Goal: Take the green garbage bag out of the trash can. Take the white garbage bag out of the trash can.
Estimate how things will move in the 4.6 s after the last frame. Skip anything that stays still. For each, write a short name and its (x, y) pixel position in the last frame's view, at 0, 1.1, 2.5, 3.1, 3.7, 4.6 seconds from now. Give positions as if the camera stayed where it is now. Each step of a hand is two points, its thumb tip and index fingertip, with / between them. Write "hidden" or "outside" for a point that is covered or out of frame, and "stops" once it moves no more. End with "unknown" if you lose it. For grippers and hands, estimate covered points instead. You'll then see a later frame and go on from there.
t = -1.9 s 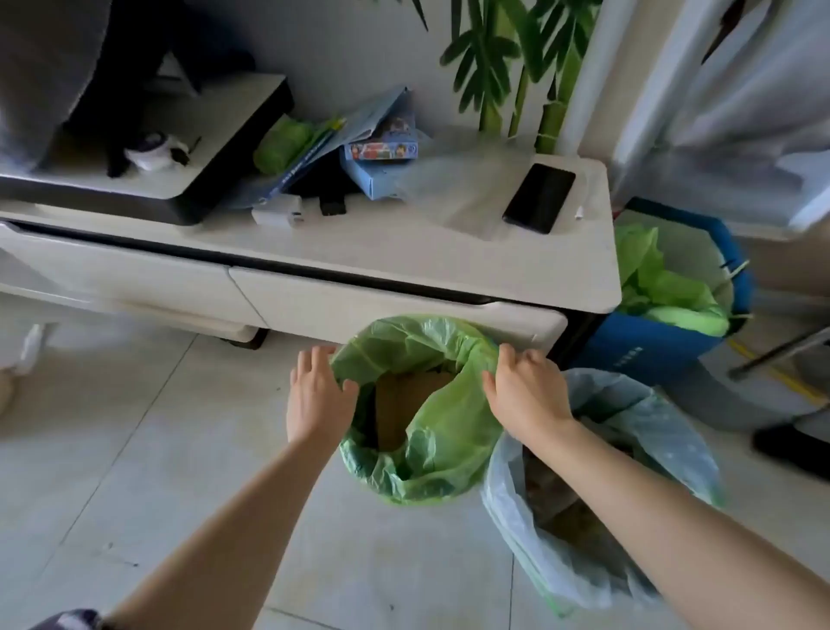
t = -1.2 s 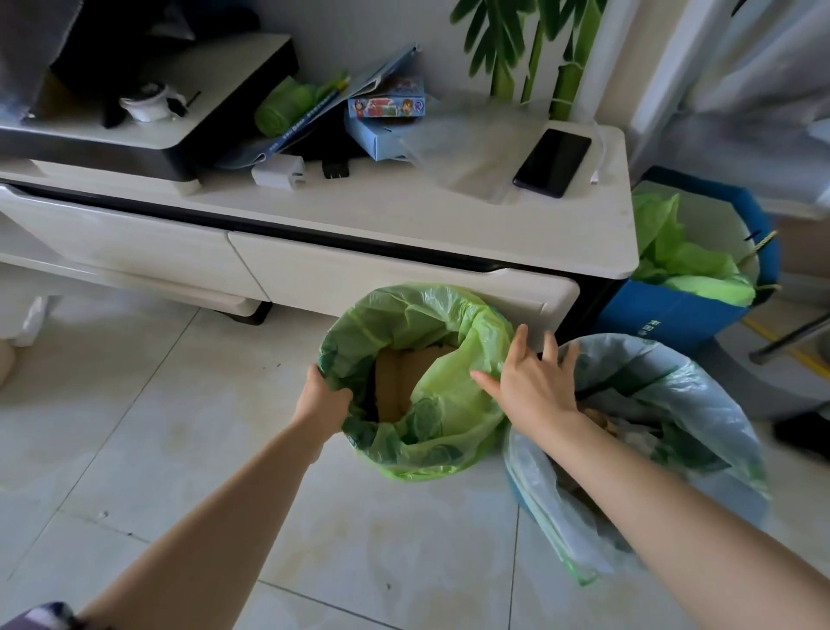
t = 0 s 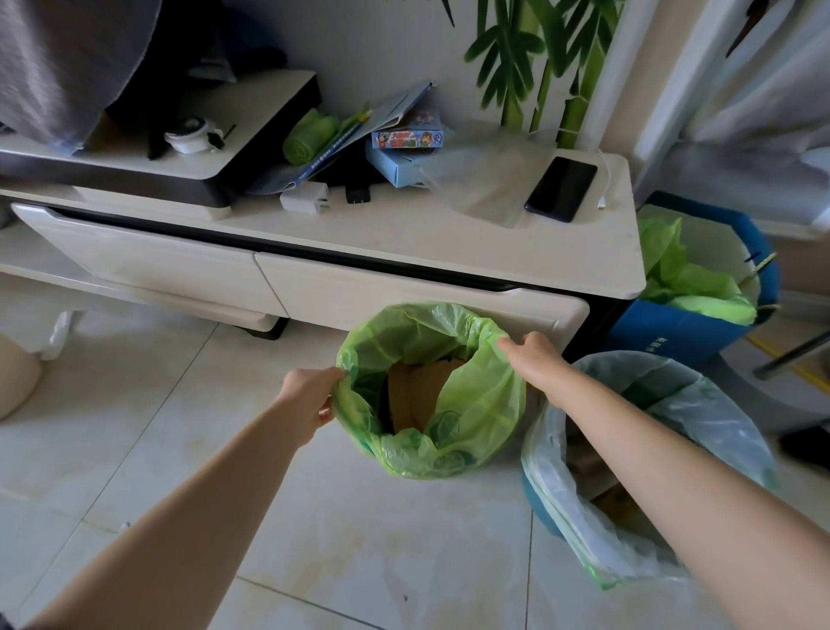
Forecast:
green lemon-print garbage bag: (431, 390) (429, 381) outside (382, 549) (366, 528) (416, 537)
left hand: (344, 379)/(346, 384) (303, 335)/(314, 339) outside (177, 526)/(184, 522) (171, 483)/(180, 461) (415, 464)/(431, 457)
right hand: (500, 336)/(512, 352) (587, 290)/(553, 302) (663, 413)/(560, 375) (576, 483)/(556, 487) (569, 456)/(552, 445) (716, 509)/(700, 494)

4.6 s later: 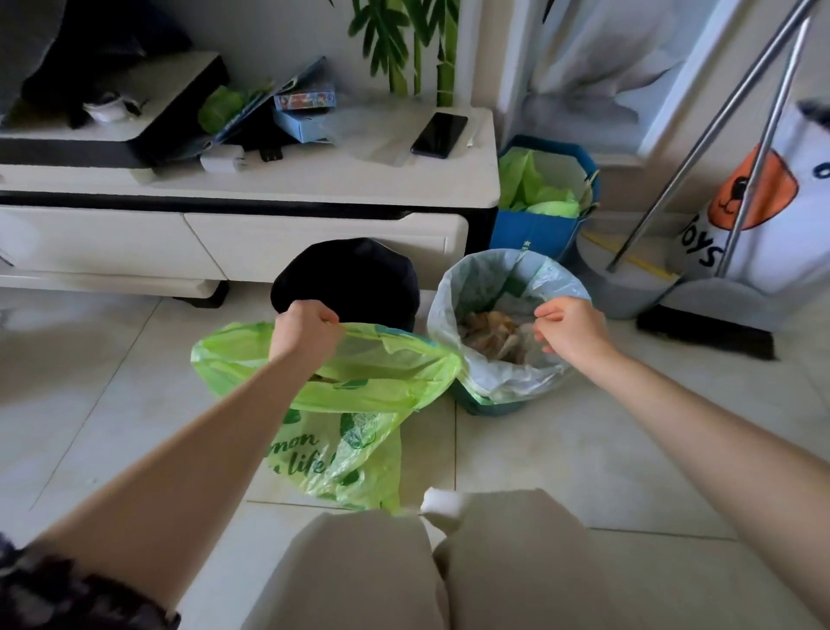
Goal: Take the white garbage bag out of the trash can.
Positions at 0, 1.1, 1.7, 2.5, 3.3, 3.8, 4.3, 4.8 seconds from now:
white garbage bag with green drawstring: (503, 327) (512, 320) (530, 304) (529, 307) (522, 299) (549, 230) (604, 171) (606, 326)
left hand: (330, 325)/(343, 321) (445, 300)/(438, 306) (464, 261)/(457, 255) (485, 240)/(463, 254) (402, 228)/(408, 241) (441, 113)/(453, 121) outside (401, 64)/(403, 90)
right hand: (540, 321)/(531, 316) (580, 369)/(581, 364) (626, 295)/(616, 289) (624, 277)/(621, 294) (662, 283)/(656, 269) (716, 162)/(716, 138) outside outside

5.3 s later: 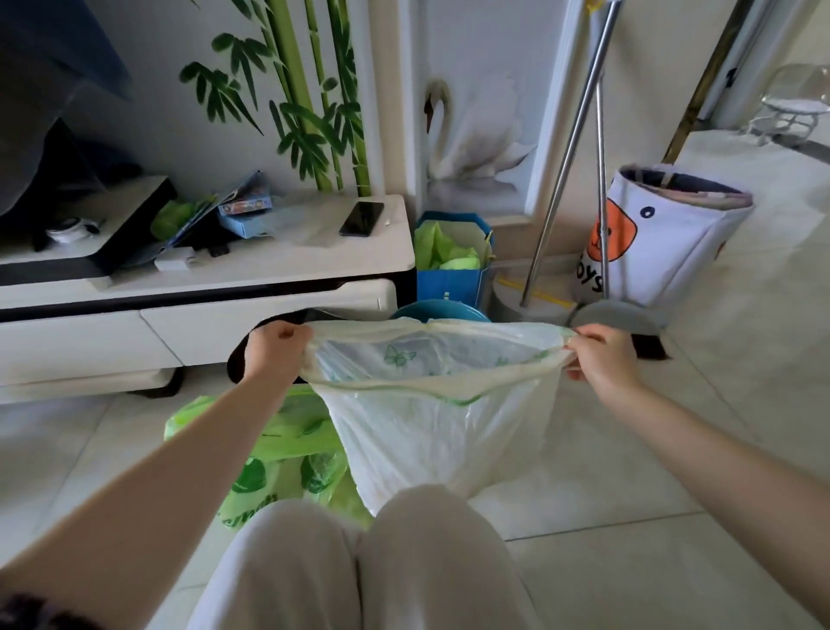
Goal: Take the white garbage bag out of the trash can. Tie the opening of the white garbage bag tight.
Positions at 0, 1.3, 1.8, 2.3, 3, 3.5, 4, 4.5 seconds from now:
white garbage bag with green drawstring: (434, 409) (448, 455) (439, 460) (437, 442) (441, 440) (443, 443) (453, 450) (450, 457)
left hand: (307, 329)/(309, 340) (420, 390)/(412, 396) (416, 399)/(417, 398) (399, 360)/(401, 365) (389, 268)/(394, 275) (443, 267)/(430, 261) (463, 357)/(448, 344) (428, 381)/(450, 383)
right hand: (573, 343)/(565, 338) (491, 470)/(486, 476) (464, 493)/(464, 485) (492, 419)/(490, 418) (482, 275)/(472, 265) (430, 286)/(434, 291) (420, 262)/(418, 265) (436, 251)/(439, 245)

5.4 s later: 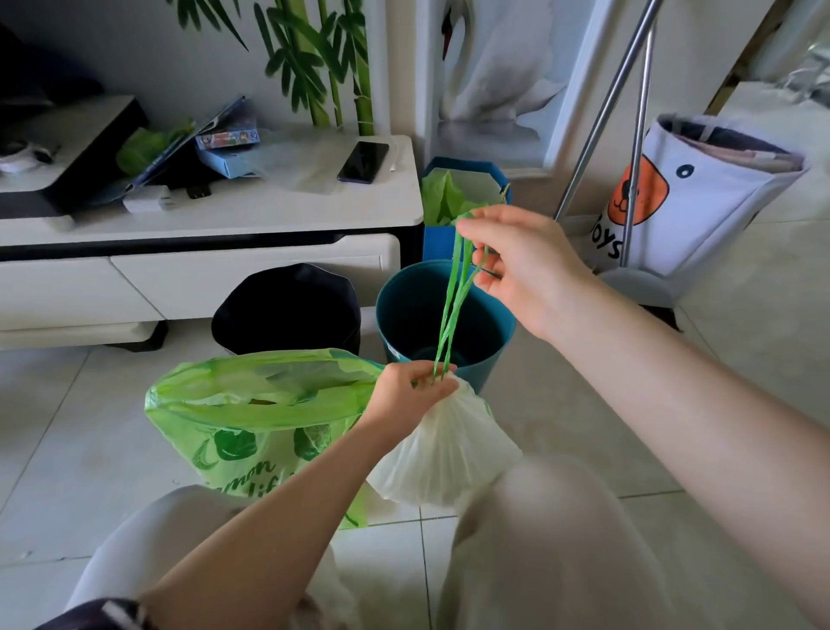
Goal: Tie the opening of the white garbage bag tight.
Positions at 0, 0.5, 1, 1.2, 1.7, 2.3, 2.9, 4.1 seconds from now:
white garbage bag with green drawstring: (444, 447) (446, 424) (452, 427) (448, 434) (441, 435) (440, 430) (438, 430) (445, 442)
left hand: (456, 378)/(457, 367) (436, 348)/(447, 355) (430, 353)/(440, 358) (419, 356)/(433, 362) (420, 357)/(430, 371) (410, 344)/(420, 356) (400, 353)/(416, 362) (417, 348)/(421, 346)
right hand: (455, 229)/(461, 224) (503, 230)/(510, 217) (518, 252)/(513, 239) (520, 294)/(511, 289) (470, 345)/(434, 340) (444, 324)/(447, 341) (475, 277)/(446, 310) (410, 359)/(442, 376)

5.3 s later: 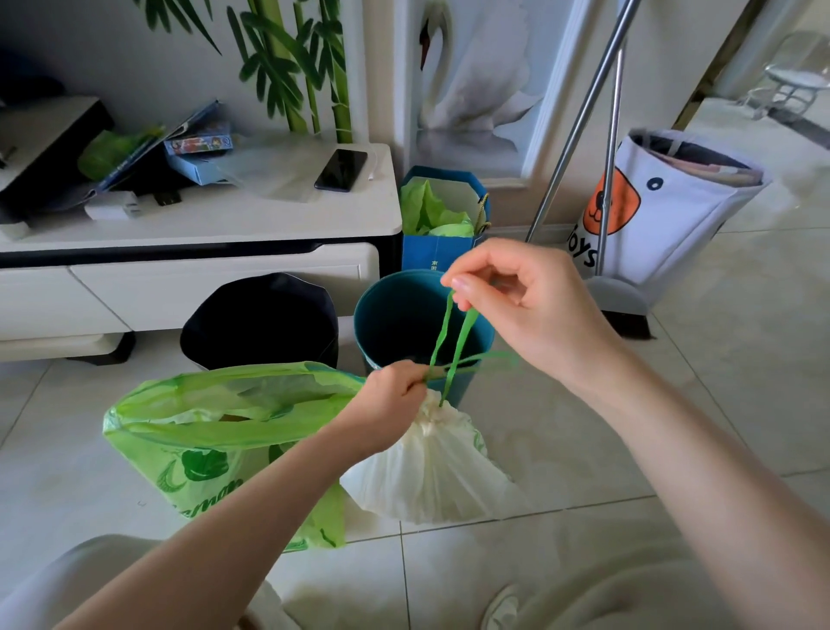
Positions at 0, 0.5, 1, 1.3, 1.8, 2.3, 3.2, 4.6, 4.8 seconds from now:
white garbage bag with green drawstring: (431, 468) (431, 472) (423, 457) (426, 461) (424, 478) (413, 509) (410, 511) (419, 510) (409, 518)
left hand: (420, 382)/(422, 404) (441, 385)/(444, 418) (406, 366)/(425, 377) (426, 385)/(441, 399) (408, 404)/(415, 396) (402, 398)/(399, 400) (401, 409)/(402, 405) (326, 414)/(325, 420) (299, 411)/(298, 410)
right hand: (457, 279)/(444, 284) (456, 322)/(453, 293) (477, 355)/(484, 389) (464, 358)/(449, 359) (414, 404)/(411, 404) (414, 402)/(410, 405) (428, 398)/(425, 387) (493, 349)/(484, 349) (496, 326)/(479, 306)

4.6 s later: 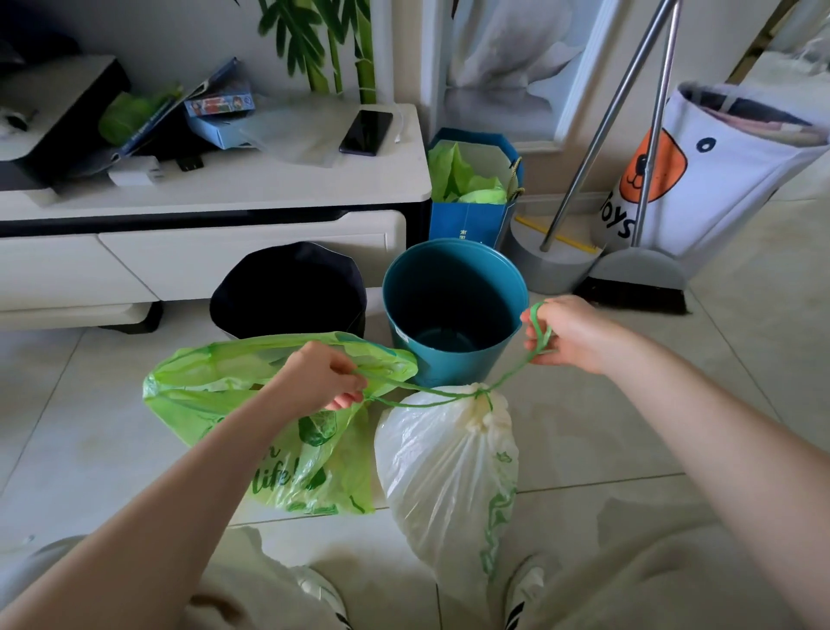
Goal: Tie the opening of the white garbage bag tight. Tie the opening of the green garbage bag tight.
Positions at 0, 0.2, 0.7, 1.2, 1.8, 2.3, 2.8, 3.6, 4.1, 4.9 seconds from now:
green lemon-print garbage bag: (292, 426) (292, 426) (292, 426) (240, 413) (235, 415) (231, 423) (213, 453) (223, 466) (83, 546) (30, 629)
left hand: (361, 384)/(360, 390) (334, 381)/(333, 380) (208, 372)/(181, 389) (180, 409)/(143, 431) (231, 412)/(194, 423) (207, 411)/(198, 415) (158, 386)/(153, 394) (165, 455)/(155, 463) (30, 256)/(22, 252) (167, 317)/(210, 277)
right hand: (534, 321)/(524, 320) (538, 296)/(519, 275) (384, 329)/(379, 327) (374, 347)/(372, 351) (330, 319)/(337, 330) (339, 317)/(344, 328) (333, 301)/(331, 312) (351, 317)/(348, 328) (287, 197)/(283, 209) (204, 291)/(213, 316)

